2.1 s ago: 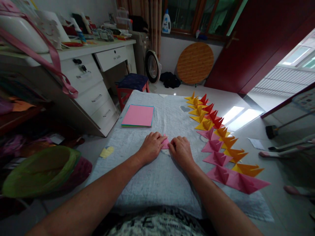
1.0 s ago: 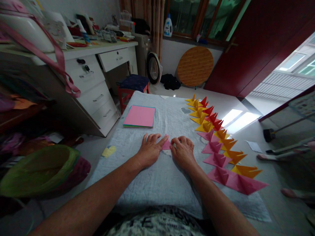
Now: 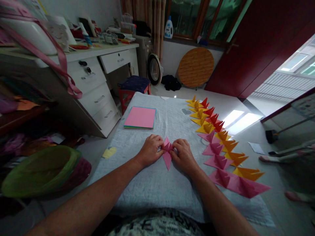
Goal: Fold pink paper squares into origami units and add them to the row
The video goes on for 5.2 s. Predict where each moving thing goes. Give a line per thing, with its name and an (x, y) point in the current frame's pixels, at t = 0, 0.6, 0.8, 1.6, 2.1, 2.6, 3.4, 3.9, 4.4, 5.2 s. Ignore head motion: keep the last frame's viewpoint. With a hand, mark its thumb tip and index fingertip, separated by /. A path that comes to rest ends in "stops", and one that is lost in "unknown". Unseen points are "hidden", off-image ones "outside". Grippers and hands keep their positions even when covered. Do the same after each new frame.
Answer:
left hand: (165, 150)/(164, 151) (167, 145)/(169, 148) (169, 147)/(169, 148) (168, 144)/(168, 147) (168, 142)/(168, 142) (169, 143)/(168, 143) (169, 148)/(168, 149) (167, 146)/(167, 149) (168, 147)/(168, 150) (167, 147)/(169, 142)

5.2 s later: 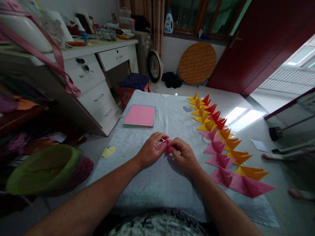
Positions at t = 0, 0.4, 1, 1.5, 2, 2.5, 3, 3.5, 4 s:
pink origami paper unit: (166, 146) (168, 151) (166, 153) (166, 155) (166, 155) (166, 154) (165, 152) stops
left hand: (167, 145)/(170, 140) (172, 154)/(170, 145) (172, 148)/(166, 151) (171, 147)/(166, 150) (172, 146)/(166, 150) (170, 146)/(167, 149) stops

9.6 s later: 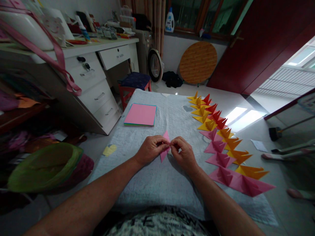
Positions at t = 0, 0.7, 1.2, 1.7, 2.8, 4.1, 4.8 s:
pink origami paper unit: (165, 146) (165, 146) (165, 147) (165, 147) (165, 150) (167, 145) (168, 154)
left hand: (169, 146)/(170, 146) (169, 146)/(170, 148) (170, 145)/(170, 146) (170, 145)/(169, 147) (170, 145)/(170, 147) (167, 143)/(166, 145) (166, 140)/(168, 142)

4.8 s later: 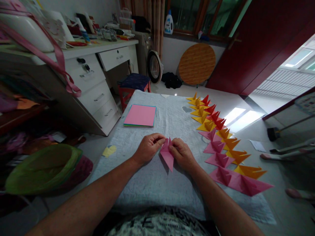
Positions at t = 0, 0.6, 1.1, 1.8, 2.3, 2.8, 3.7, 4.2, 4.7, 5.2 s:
pink origami paper unit: (167, 154) (167, 157) (168, 158) (169, 158) (169, 158) (169, 158) (165, 146) (166, 143) (164, 139) (170, 131)
left hand: (166, 140)/(167, 143) (166, 143)/(167, 146) (166, 144)/(168, 147) (167, 145)/(169, 148) (173, 148)/(170, 153) (173, 150)/(170, 154) (169, 140)/(168, 142) (170, 141)/(167, 135) (165, 135)/(164, 130) (165, 138)/(163, 130)
right hand: (170, 146)/(170, 150) (170, 145)/(169, 147) (170, 145)/(169, 148) (170, 145)/(169, 149) (173, 144)/(171, 146) (173, 144)/(173, 147) (171, 145)/(171, 147) (174, 144)/(172, 144) (170, 148)/(165, 142) (172, 144)/(170, 134)

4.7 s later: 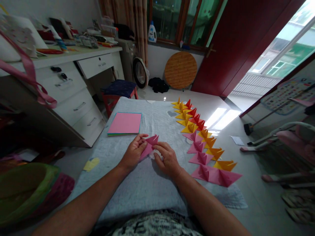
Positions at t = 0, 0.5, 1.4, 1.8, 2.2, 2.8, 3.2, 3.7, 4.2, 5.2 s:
pink origami paper unit: (149, 146) (155, 137) (155, 138) (154, 139) (155, 140) (155, 139) (155, 140) (156, 140) (156, 140) (167, 111)
left hand: (150, 141)/(149, 136) (150, 144)/(148, 136) (150, 146)/(148, 137) (150, 146)/(149, 138) (150, 146)/(148, 138) (150, 146)/(148, 138) (150, 146)/(149, 141) (150, 147)/(151, 144) (150, 147)/(151, 145) (149, 145)/(146, 134)
right hand: (155, 153)/(150, 148) (158, 149)/(155, 139) (158, 150)/(154, 141) (158, 150)/(154, 143) (158, 151)/(153, 145) (158, 151)/(153, 146) (158, 151)/(153, 146) (158, 151)/(153, 146) (157, 151)/(153, 147) (166, 122)/(166, 112)

